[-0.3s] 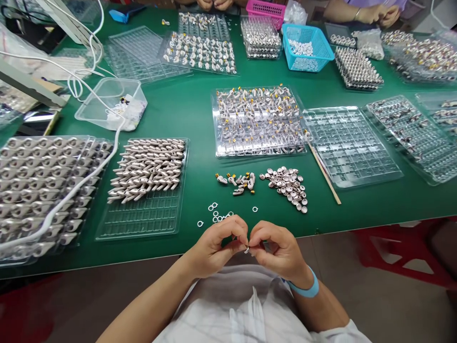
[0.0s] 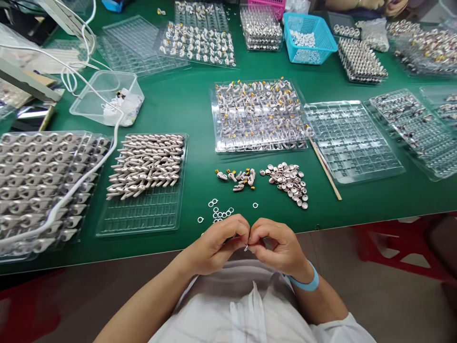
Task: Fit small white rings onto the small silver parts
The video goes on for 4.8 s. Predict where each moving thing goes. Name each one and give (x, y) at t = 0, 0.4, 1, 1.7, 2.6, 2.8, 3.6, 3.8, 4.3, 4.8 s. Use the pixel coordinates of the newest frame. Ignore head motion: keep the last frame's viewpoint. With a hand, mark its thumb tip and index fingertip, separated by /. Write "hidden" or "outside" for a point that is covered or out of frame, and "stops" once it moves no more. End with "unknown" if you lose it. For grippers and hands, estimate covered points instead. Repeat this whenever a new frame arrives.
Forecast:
silver earbud-shaped part with yellow tab: hidden hidden hidden hidden hidden hidden hidden (257, 244) (285, 233) (287, 234)
small white ring: (246, 248) (247, 245) (246, 244) (247, 243) (248, 244) (249, 247) (248, 244) (254, 239) (284, 224) (285, 225)
small white ring: (246, 249) (245, 246) (246, 245) (246, 244) (247, 245) (248, 248) (247, 244) (242, 238) hidden hidden
left hand: (244, 239)/(244, 248) (243, 236)/(244, 247) (245, 236)/(245, 245) (243, 236)/(244, 245) (244, 237)/(245, 244) (246, 241)/(248, 245) (241, 238)/(244, 248) (233, 232)/(237, 241) (248, 205)/(245, 207) (284, 187)/(280, 189)
right hand: (252, 246)/(251, 248) (254, 246)/(251, 247) (255, 245)/(250, 248) (253, 245)/(253, 245) (254, 246)/(255, 249) (254, 247)/(256, 250) (254, 245)/(254, 251) (262, 239)/(263, 244) (287, 226)/(290, 231) (289, 228)/(293, 232)

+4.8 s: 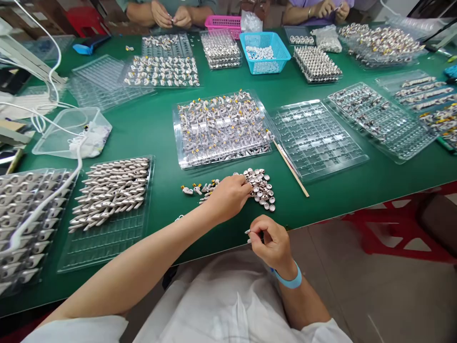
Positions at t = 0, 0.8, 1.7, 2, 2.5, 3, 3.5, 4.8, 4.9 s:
silver earbud-shaped part with yellow tab: (249, 241) (231, 248) hidden hidden hidden hidden (222, 233) (227, 230) (227, 228)
round silver cap: hidden (224, 226) (217, 235) (215, 234) (215, 237) (215, 232) (212, 229) (218, 231) (218, 231)
small white ring: (248, 232) (229, 240) (219, 234) (217, 233) (217, 232) (216, 232) (212, 228) (218, 231) (218, 231)
left hand: (249, 193)/(248, 195) (224, 228)/(230, 220) (217, 238)/(218, 233) (217, 236)/(218, 233) (218, 238)/(220, 236) (213, 237)/(216, 232) (213, 231)/(215, 229) (216, 235)/(221, 229) (216, 236)/(220, 231)
right hand: (252, 233)/(254, 237) (237, 243)/(236, 247) (224, 235)/(225, 241) (224, 236)/(224, 241) (223, 237)/(225, 242) (219, 235)/(220, 228) (224, 231)/(224, 223) (224, 234)/(217, 223) (223, 234)/(215, 226)

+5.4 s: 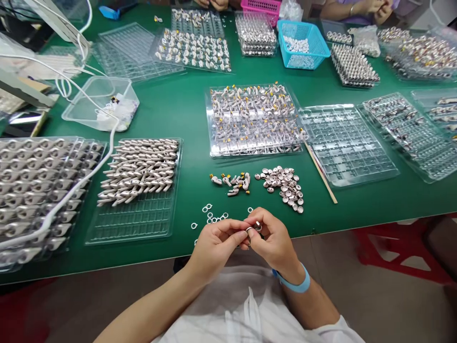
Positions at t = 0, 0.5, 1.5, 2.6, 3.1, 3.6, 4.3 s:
silver earbud-shaped part with yellow tab: (258, 227) (253, 227) (256, 243) (251, 232) (253, 231) (254, 228) (255, 246)
round silver cap: (248, 230) (247, 228) (252, 239) (248, 228) (251, 227) (252, 225) hidden
left hand: (252, 233)/(253, 230) (248, 228)/(248, 227) (251, 241)/(250, 234) (250, 232)/(251, 226) (254, 229)/(255, 221) (253, 230)/(256, 220) (253, 241)/(264, 237)
right hand: (251, 233)/(248, 228) (250, 234)/(248, 221) (257, 240)/(256, 231) (258, 228)/(256, 231) (260, 235)/(257, 233) (261, 232)/(257, 232) (259, 235)/(263, 238)

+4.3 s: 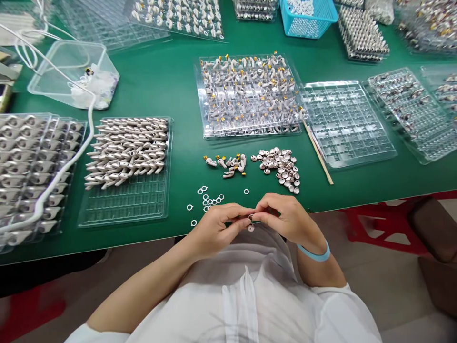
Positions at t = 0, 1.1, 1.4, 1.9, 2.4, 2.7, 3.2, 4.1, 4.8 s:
silver earbud-shaped part with yellow tab: (251, 225) (252, 223) (247, 219) (248, 216) (244, 217) (244, 219) (243, 218) (252, 204) (249, 206)
left hand: (248, 221)/(259, 216) (249, 218)/(259, 214) (248, 213)/(253, 210) (245, 212)/(251, 206) (242, 210)/(249, 207) (241, 211)/(251, 208) (239, 211)/(248, 208) (247, 203)/(251, 200) (249, 208)/(251, 207)
right hand: (254, 215)/(258, 218) (254, 213)/(254, 216) (254, 210)/(251, 212) (252, 209)/(252, 212) (249, 210)/(251, 214) (248, 211)/(250, 214) (246, 210)/(248, 215) (256, 211)/(254, 204) (253, 210)/(251, 205)

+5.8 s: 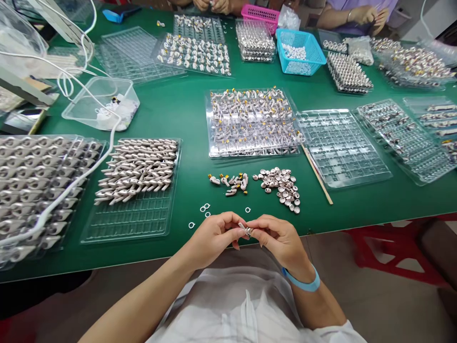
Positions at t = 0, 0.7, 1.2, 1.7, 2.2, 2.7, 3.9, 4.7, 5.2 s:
left hand: (248, 230)/(247, 231) (250, 230)/(247, 234) (249, 227)/(245, 235) (246, 233)/(254, 226) (243, 236)/(252, 232) (242, 236)/(251, 235) (239, 236)/(252, 235) (237, 240)/(250, 237) (234, 243)/(248, 238)

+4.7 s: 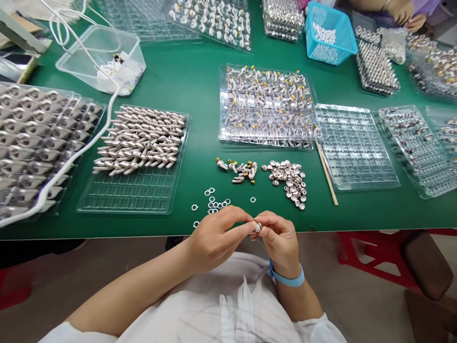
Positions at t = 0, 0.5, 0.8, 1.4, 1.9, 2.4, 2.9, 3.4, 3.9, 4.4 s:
silver earbud-shaped part with yellow tab: (258, 228) (257, 228) (255, 228) (255, 224) (255, 225) (254, 226) (254, 226) (252, 224) stops
left hand: (244, 230)/(258, 229) (240, 232)/(256, 229) (239, 231)/(255, 227) (243, 229)/(256, 225) (243, 231)/(258, 227) (244, 230)/(257, 229) (245, 229)/(257, 229) (244, 226)/(257, 225) (244, 225)/(259, 219) (247, 225)/(258, 220)
right hand: (259, 231)/(257, 222) (258, 232)/(257, 223) (256, 232)/(256, 223) (257, 230)/(255, 220) (256, 232)/(256, 222) (256, 232)/(253, 225) (256, 231)/(252, 223) (256, 231)/(251, 226) (255, 225)/(249, 216) (255, 228)/(247, 217)

